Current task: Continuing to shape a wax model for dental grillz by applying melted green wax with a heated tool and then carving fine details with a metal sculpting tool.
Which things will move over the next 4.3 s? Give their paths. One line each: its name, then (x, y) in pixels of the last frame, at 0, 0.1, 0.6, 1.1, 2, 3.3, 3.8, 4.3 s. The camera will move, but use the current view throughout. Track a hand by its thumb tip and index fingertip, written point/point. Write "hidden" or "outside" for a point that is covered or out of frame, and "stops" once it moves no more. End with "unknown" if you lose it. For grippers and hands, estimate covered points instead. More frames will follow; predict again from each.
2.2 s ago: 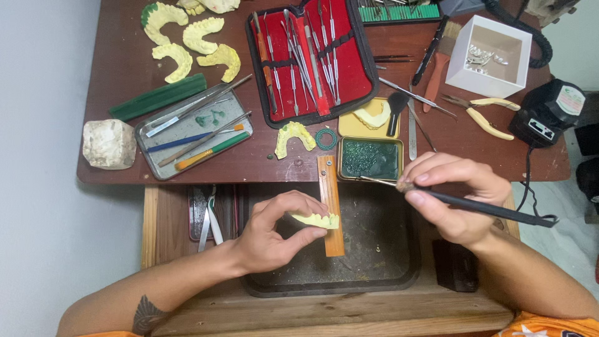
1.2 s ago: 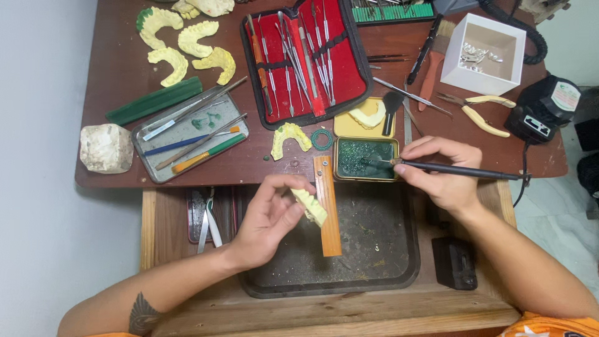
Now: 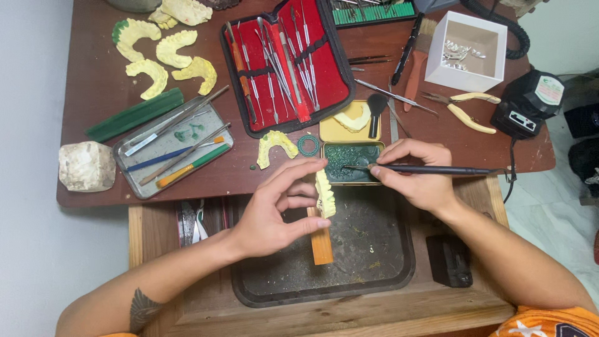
yellow dental cast: (325, 194) (322, 196) (311, 190) (312, 191) (306, 187) (310, 192) stops
left hand: (329, 224)/(323, 165) (328, 226)/(322, 167) (318, 223)/(305, 160) (319, 223)/(311, 166) (312, 219)/(303, 163) (315, 226)/(308, 166) stops

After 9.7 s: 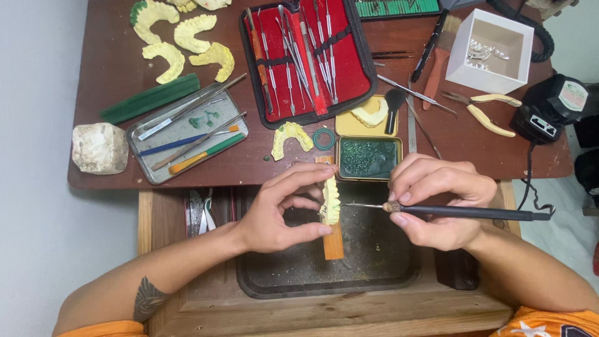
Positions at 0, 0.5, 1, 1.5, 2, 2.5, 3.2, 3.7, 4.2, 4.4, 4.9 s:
yellow dental cast: (329, 200) (332, 205) (333, 217) stops
left hand: (329, 233)/(332, 174) (328, 234)/(336, 180) (327, 241)/(340, 190) stops
right hand: (391, 215)/(404, 200) (395, 223)/(407, 206) (388, 225)/(397, 211) stops

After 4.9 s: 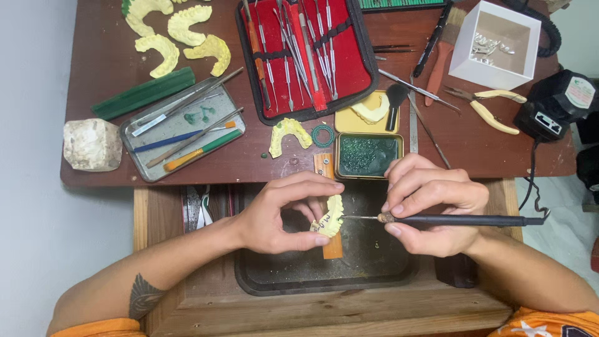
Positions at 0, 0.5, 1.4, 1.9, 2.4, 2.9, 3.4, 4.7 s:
yellow dental cast: (330, 217) (331, 217) (331, 217) (331, 217) (327, 209) (326, 206) (324, 205) (329, 198)
black electric wax pen: (443, 220) (443, 219) (444, 219) (444, 219) (468, 187) (463, 169) (439, 165) (439, 166)
left hand: (326, 243)/(339, 191) (326, 243)/(339, 191) (326, 243)/(340, 191) (326, 243)/(340, 191) (326, 239)/(330, 187) (327, 237)/(327, 189) (328, 231)/(325, 191) (332, 233)/(334, 181)
right hand: (385, 227)/(397, 215) (384, 225)/(397, 213) (385, 225)/(398, 215) (386, 225)/(397, 213) (417, 183)/(434, 173) (407, 172)/(423, 158) (396, 162)/(403, 152) (385, 164)/(393, 157)

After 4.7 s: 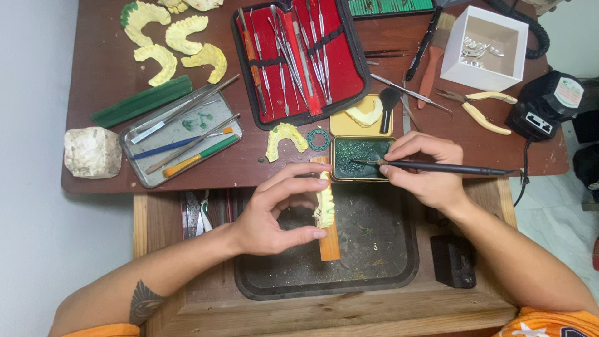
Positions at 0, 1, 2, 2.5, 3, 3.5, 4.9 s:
black electric wax pen: (432, 167) (443, 166) stops
right hand: (379, 166)/(387, 159) (387, 167)/(396, 162) (387, 165)/(397, 161) (388, 165)/(397, 161) (390, 166)/(398, 161) stops

